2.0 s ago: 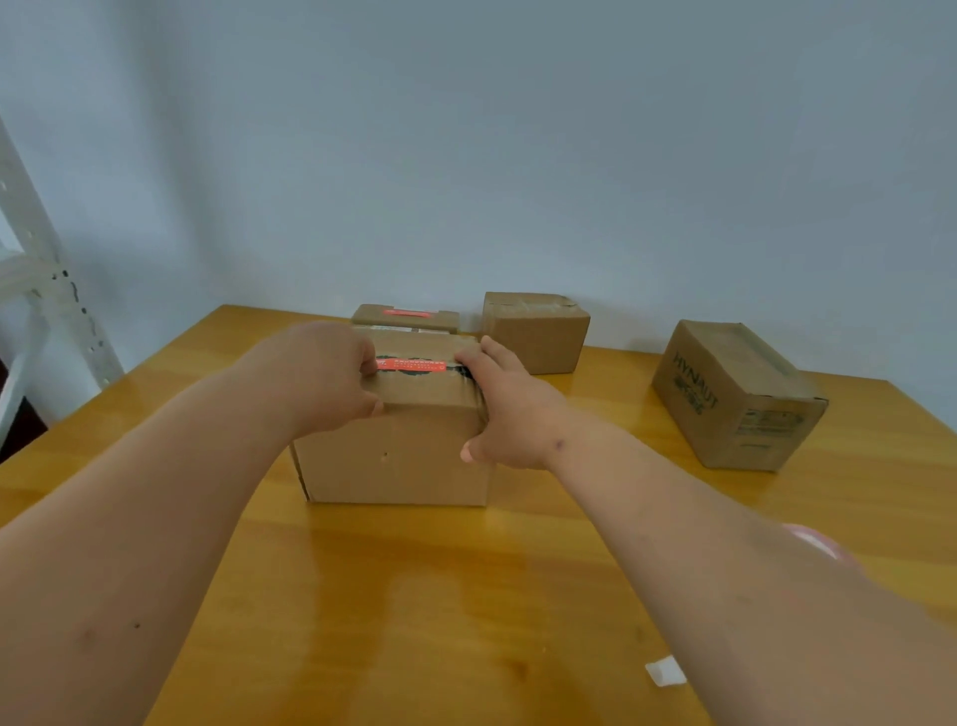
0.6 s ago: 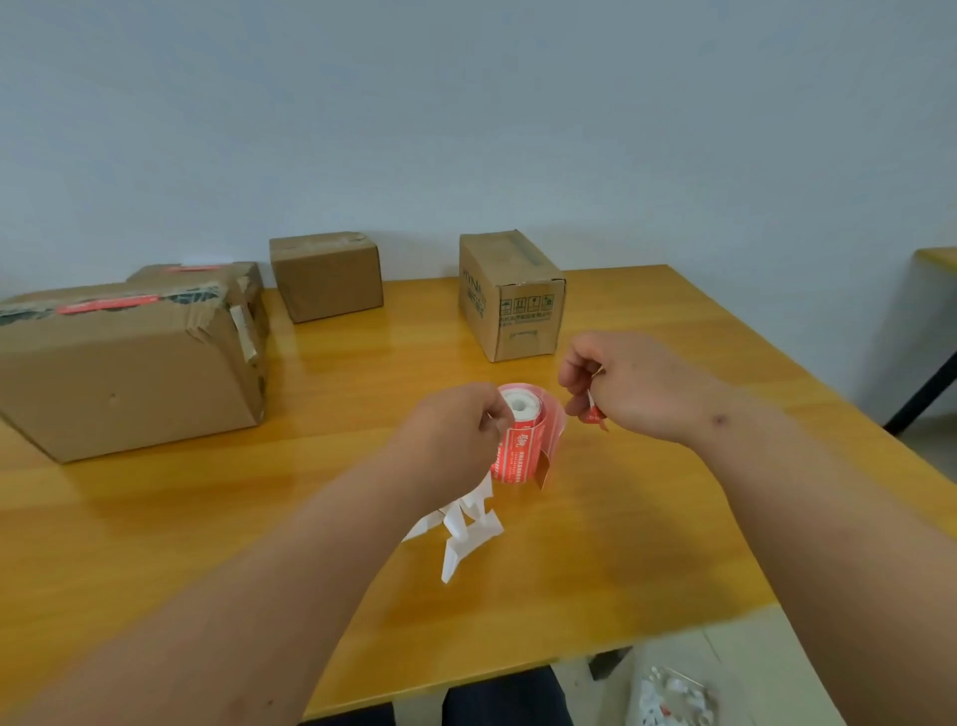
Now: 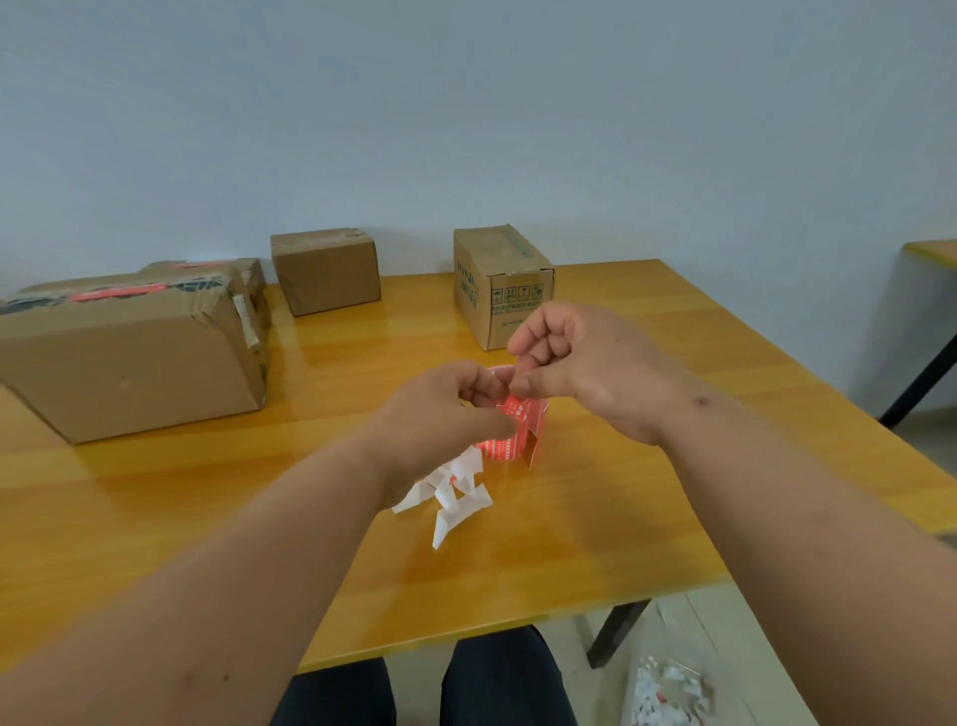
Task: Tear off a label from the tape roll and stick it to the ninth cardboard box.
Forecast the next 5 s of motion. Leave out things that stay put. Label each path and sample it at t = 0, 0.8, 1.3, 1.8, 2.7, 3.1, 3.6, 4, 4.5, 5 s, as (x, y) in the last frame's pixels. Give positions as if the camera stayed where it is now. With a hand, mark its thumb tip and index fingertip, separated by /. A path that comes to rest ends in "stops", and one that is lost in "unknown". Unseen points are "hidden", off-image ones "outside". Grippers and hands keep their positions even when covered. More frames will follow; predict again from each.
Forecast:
roll of red labels: (516, 422) (516, 422) (516, 422) (513, 404) (501, 410) (498, 410) (501, 414) stops
red label sticker: hidden hidden hidden (507, 426) (474, 421) (468, 420) (474, 419) (466, 411) (466, 408) (469, 398)
red and white label scrap: (505, 383) (460, 479) stops
left hand: (518, 425)/(513, 405) (453, 462)/(460, 468) (448, 405)/(458, 408) (532, 399)/(519, 400) (488, 380)/(480, 402) (484, 384)/(481, 407) (477, 371)/(473, 397) (485, 377)/(469, 405) (484, 370)/(471, 407) (478, 376)/(474, 399)
right hand: (510, 392)/(508, 354) (483, 355)/(475, 355) (553, 360)/(527, 358) (520, 402)/(521, 397) (486, 392)/(498, 389) (481, 399)/(500, 398) (474, 401)/(474, 367) (471, 402)/(485, 390) (470, 404)/(493, 402) (473, 405)/(488, 394)

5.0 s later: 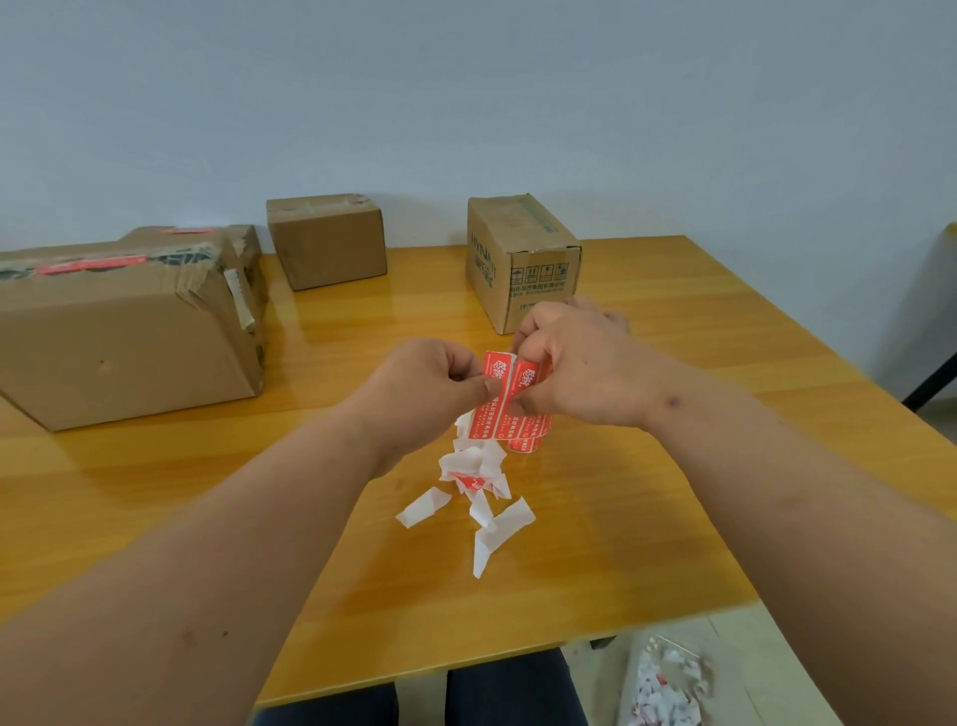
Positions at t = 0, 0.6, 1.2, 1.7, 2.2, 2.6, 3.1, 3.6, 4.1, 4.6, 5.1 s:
red label sticker: (490, 395) (491, 394) (493, 381) (487, 373) (497, 370) (481, 361) (449, 354) (457, 379) (422, 379) (401, 396) (409, 405)
left hand: (501, 372)/(495, 396) (504, 385)/(501, 394) (505, 372)/(496, 390) (494, 362)/(486, 386) (502, 382)/(497, 338) (486, 369)/(467, 333) (453, 362)/(447, 339) (457, 369)/(467, 379) (421, 352)/(424, 354) (394, 365)/(406, 362) (407, 380)/(418, 373)
right hand: (495, 404)/(511, 391) (493, 405)/(509, 394) (496, 401)/(506, 390) (500, 401)/(515, 401) (495, 394)/(506, 386) (499, 397)/(505, 384) (513, 387)/(514, 381) (475, 316)/(490, 347) (420, 319)/(430, 359) (399, 363)/(386, 377) (410, 373)/(397, 395)

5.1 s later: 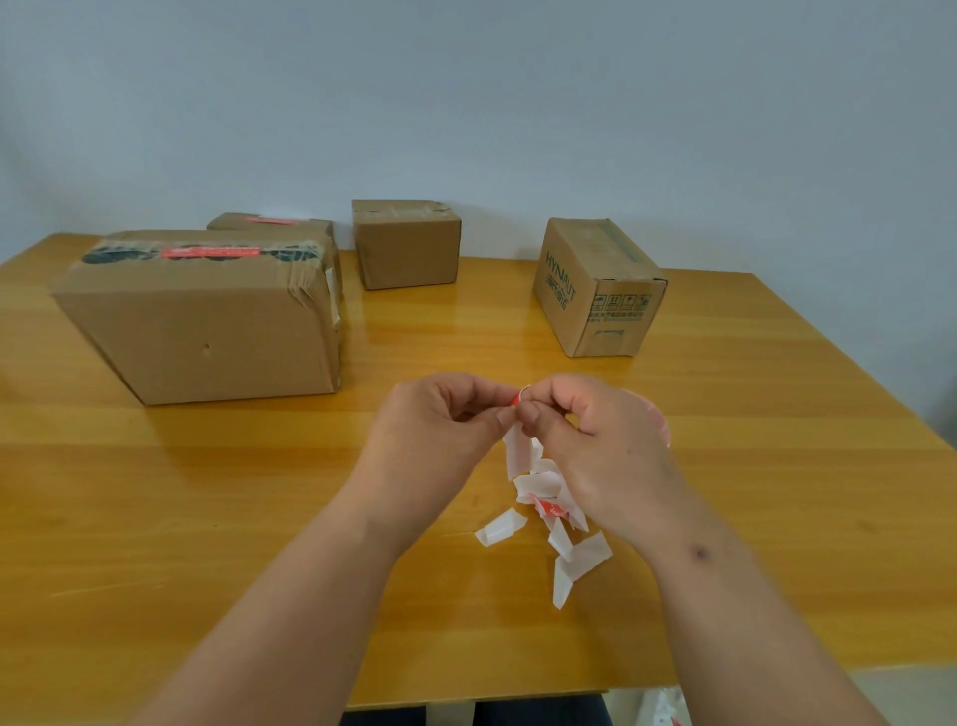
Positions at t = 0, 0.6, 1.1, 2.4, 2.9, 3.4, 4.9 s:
HYNAUT printed cardboard box: (598, 287) (598, 287) (598, 287) (598, 287) (598, 287) (601, 284) (341, 464)
red label sticker: (517, 430) (528, 430) (520, 436) (580, 384) (570, 369) (539, 253) (352, 312)
white backing paper strip: hidden hidden (517, 445) (665, 483) (665, 483) (665, 483) hidden
left hand: (516, 404)/(530, 399) (525, 405)/(541, 401) (516, 396)/(533, 411) (541, 401)/(574, 399) (548, 363)/(555, 379) (511, 271)/(529, 267) (322, 325)/(328, 338)
right hand: (520, 398)/(509, 419) (531, 393)/(520, 427) (533, 411)/(533, 444) (602, 333)/(589, 367) (601, 342)/(594, 336) (624, 263)/(662, 230) (427, 461)/(393, 351)

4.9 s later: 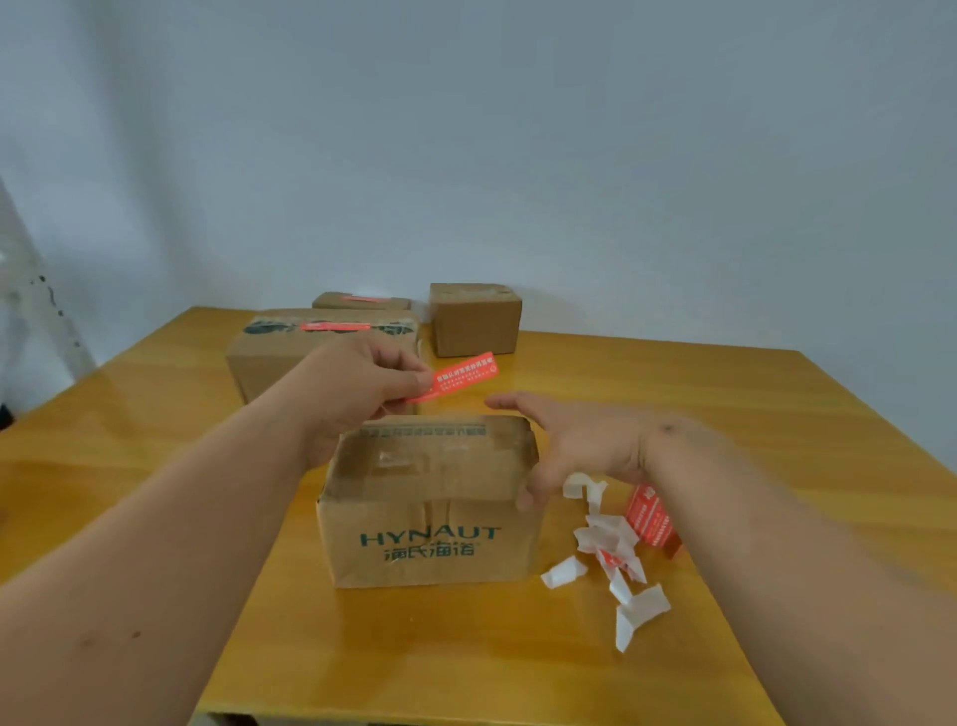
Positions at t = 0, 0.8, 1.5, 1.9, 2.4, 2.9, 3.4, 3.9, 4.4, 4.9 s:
HYNAUT printed cardboard box: (431, 501) (434, 510) (434, 510) (434, 510) (434, 510) (434, 510) (434, 510) (434, 510) (435, 471) (465, 466)
red label sticker: (456, 376) (429, 436) (435, 448) (437, 452) (434, 451) (436, 451) (435, 451) (432, 453) (436, 450) hidden
left hand: (432, 385)/(438, 395) (402, 432)/(400, 409) (409, 437)/(404, 432) (410, 438)/(408, 433) (417, 434)/(396, 403) (438, 444)/(399, 400) (417, 436)/(401, 391) (386, 436)/(389, 386) (334, 368)/(358, 409) (351, 392)/(370, 414)
right hand: (511, 499)/(479, 408) (457, 419)/(455, 404) (456, 431)/(451, 423) (453, 435)/(450, 421) (456, 429)/(468, 407) (434, 446)/(456, 415) (441, 446)/(456, 416) (450, 435)/(458, 424) (504, 373)/(510, 428) (558, 383)/(546, 422)

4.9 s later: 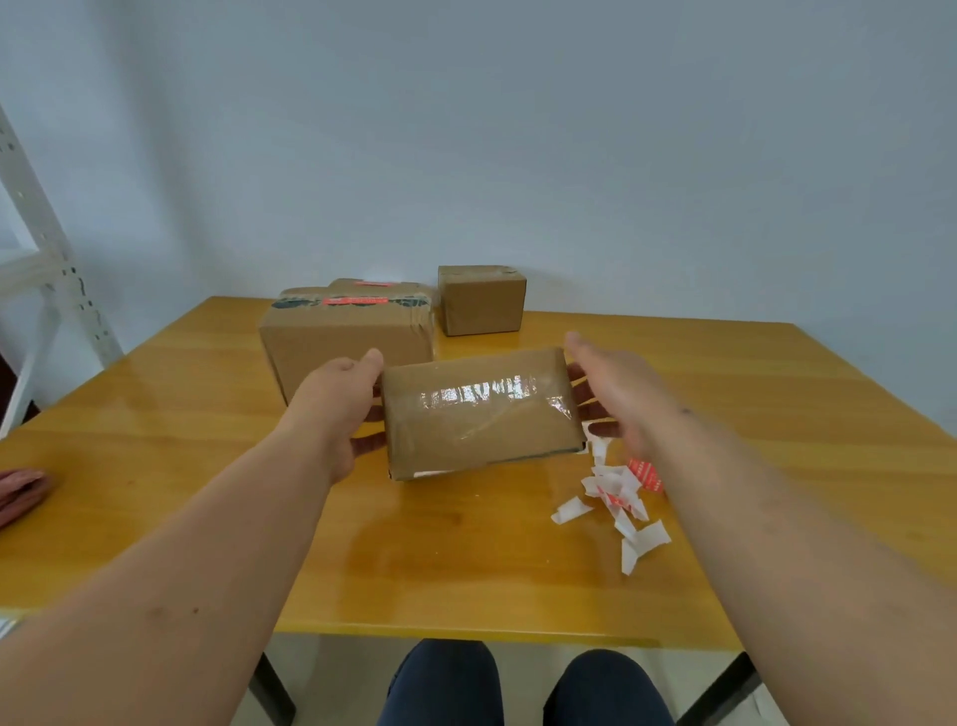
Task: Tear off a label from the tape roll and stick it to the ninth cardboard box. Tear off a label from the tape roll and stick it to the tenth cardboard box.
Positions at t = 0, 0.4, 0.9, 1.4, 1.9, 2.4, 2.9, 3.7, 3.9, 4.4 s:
HYNAUT printed cardboard box: (481, 413) (480, 426) (453, 433) stops
red label sticker: hidden hidden hidden hidden (672, 464) (667, 469) (666, 476) (663, 453) (667, 445) (661, 441)
left hand: (377, 351)/(394, 371) (401, 342)/(401, 366) (599, 357)/(600, 341) (682, 455)/(681, 444) (667, 448)/(680, 457) (677, 445)/(674, 452) (671, 447)/(674, 471) (691, 413)/(688, 445) (692, 424)/(685, 445) (674, 420)/(680, 443)
right hand: (563, 338)/(552, 378) (544, 358)/(562, 357) (667, 379)/(638, 378) (715, 463)/(698, 428) (674, 457)/(680, 448) (672, 450)/(683, 446) (672, 456)/(690, 460) (674, 446)/(686, 443) (673, 443)/(691, 444) (674, 440)/(696, 448)

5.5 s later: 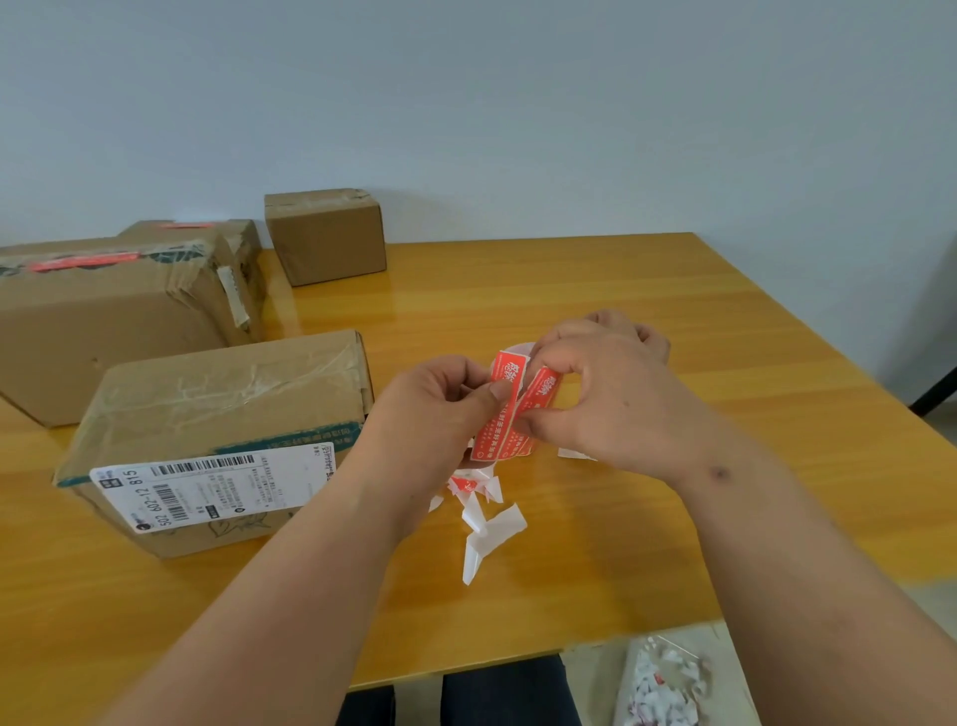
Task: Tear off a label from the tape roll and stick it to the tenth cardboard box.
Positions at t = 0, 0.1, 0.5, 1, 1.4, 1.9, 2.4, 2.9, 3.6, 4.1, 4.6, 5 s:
roll of red labels: (522, 394) (522, 394) (519, 394) (524, 395) (524, 402) (529, 403) (512, 440) stops
red label sticker: (499, 404) (501, 404) (508, 399) (501, 390) (496, 372) (464, 340) (484, 355) (427, 354) (348, 358) (336, 356) (340, 358) (336, 363)
left hand: (511, 380)/(515, 398) (515, 380)/(517, 395) (518, 399)/(502, 344) (509, 393)/(488, 341) (503, 370)/(472, 321) (472, 339)/(449, 302) (476, 348)/(463, 308) (431, 353)/(409, 297) (336, 356)/(353, 343) (330, 361)/(336, 356) (327, 371)/(338, 356) (326, 375)/(337, 359)
right hand: (508, 417)/(531, 407) (505, 416)/(523, 405) (510, 413)/(525, 412) (519, 414)/(526, 394) (535, 399)/(543, 386) (559, 415)/(550, 401) (492, 364)/(501, 388) (442, 367)/(437, 395) (347, 363)/(336, 384) (339, 356)/(328, 379) (339, 364)/(324, 388) (339, 362)/(325, 388)

